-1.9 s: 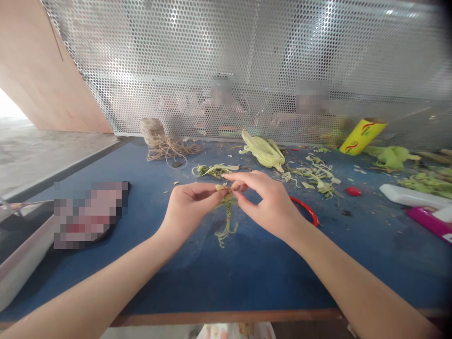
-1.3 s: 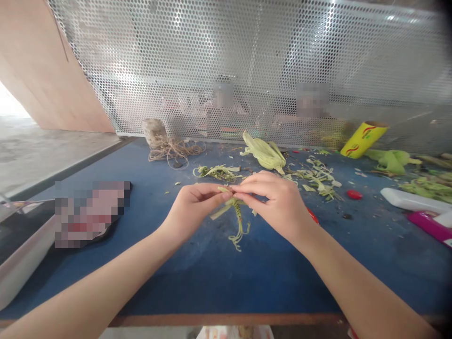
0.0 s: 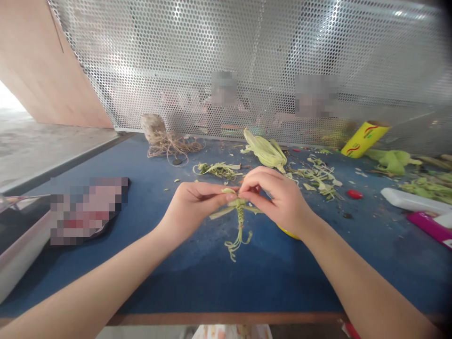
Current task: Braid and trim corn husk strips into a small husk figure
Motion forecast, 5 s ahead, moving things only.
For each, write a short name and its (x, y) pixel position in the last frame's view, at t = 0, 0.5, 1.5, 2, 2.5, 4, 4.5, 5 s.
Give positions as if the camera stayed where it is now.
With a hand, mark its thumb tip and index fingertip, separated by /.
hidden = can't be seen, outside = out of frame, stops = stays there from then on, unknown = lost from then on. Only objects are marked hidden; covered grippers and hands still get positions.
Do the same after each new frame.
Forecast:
braided corn husk figure: (239, 211) (240, 212) (235, 206) (239, 207) (236, 206) (237, 207) (235, 209) (230, 211)
left hand: (236, 199)/(238, 192) (237, 200)/(240, 196) (221, 195)/(237, 193) (224, 194)/(235, 191) (223, 200)/(233, 196) unknown
right hand: (243, 194)/(244, 198) (239, 194)/(241, 199) (239, 185)/(242, 193) (240, 182)/(244, 194) (236, 183)/(243, 196) (235, 184)/(246, 194) (237, 180)/(244, 192) (235, 187)/(237, 193)

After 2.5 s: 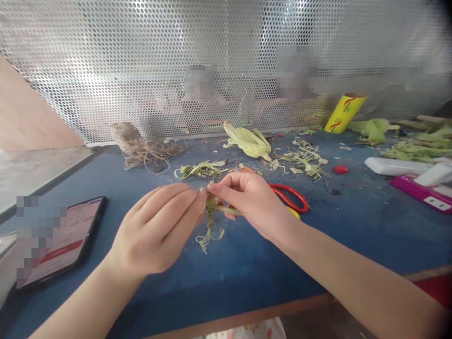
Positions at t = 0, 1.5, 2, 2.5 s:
braided corn husk figure: (210, 212) (209, 214) (210, 215) (196, 222)
right hand: (204, 188)/(218, 198) (203, 189)/(220, 197) (208, 184)/(218, 194) (199, 194)/(206, 199)

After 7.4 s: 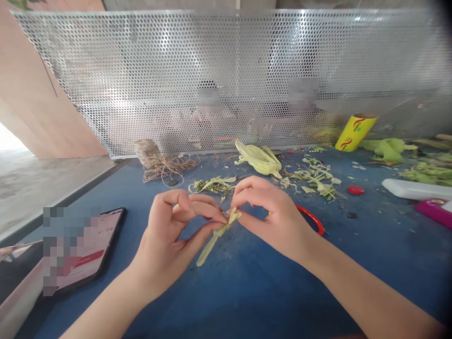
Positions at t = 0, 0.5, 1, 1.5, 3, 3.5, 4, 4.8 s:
braided corn husk figure: (227, 223) (230, 223) (227, 225) (223, 226) (257, 314) (239, 282) (242, 267) (241, 263)
left hand: (213, 223)/(193, 220) (218, 226)/(222, 229) (212, 223)/(215, 218) (210, 221)/(215, 220) (228, 313)/(255, 300) (210, 289)/(229, 264) (224, 260)/(228, 250) (225, 249)/(236, 248)
right hand: (237, 212)/(234, 216) (227, 218)/(233, 222) (237, 205)/(237, 208) (231, 236)/(226, 237) (250, 308)/(221, 233) (242, 263)/(229, 227) (241, 246)/(247, 225) (236, 241)/(236, 229)

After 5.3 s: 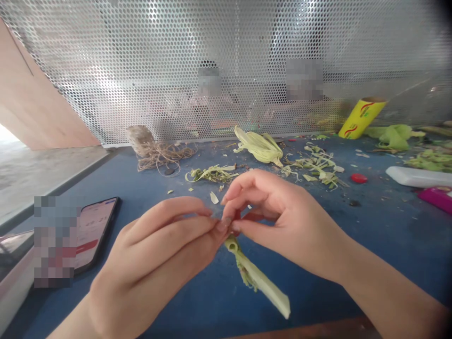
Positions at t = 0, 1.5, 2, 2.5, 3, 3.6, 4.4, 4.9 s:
braided corn husk figure: (239, 257) (222, 247) (225, 250) (225, 252) (226, 243) (214, 241) (212, 238) (212, 236)
right hand: (237, 225)/(232, 207) (227, 223)/(231, 232) (224, 219)/(227, 222) (223, 214)/(228, 220) (224, 212)/(224, 216) (227, 212)/(218, 204) (222, 215)/(220, 210) (230, 209)/(225, 212)

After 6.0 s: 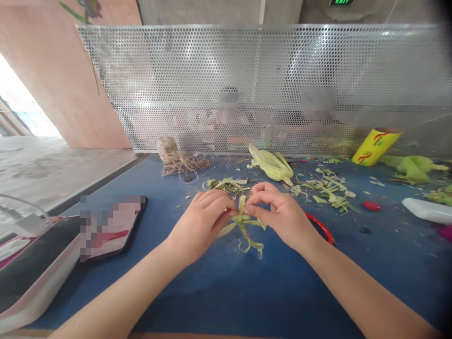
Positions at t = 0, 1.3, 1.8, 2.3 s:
braided corn husk figure: (242, 225) (255, 262) (246, 246) (242, 236)
left hand: (232, 212)/(235, 216) (238, 253)/(249, 258) (237, 229)/(241, 233) (238, 218)/(241, 208)
right hand: (244, 209)/(245, 214) (252, 250)/(250, 244) (250, 238)/(252, 237) (244, 229)/(251, 228)

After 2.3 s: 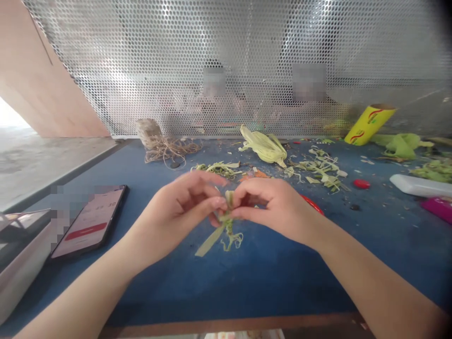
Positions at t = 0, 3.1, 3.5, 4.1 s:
braided corn husk figure: (228, 224) (227, 262) (222, 255) (235, 252)
right hand: (231, 217)/(238, 215) (234, 245)/(236, 240) (234, 248)/(233, 237) (239, 238)/(241, 252)

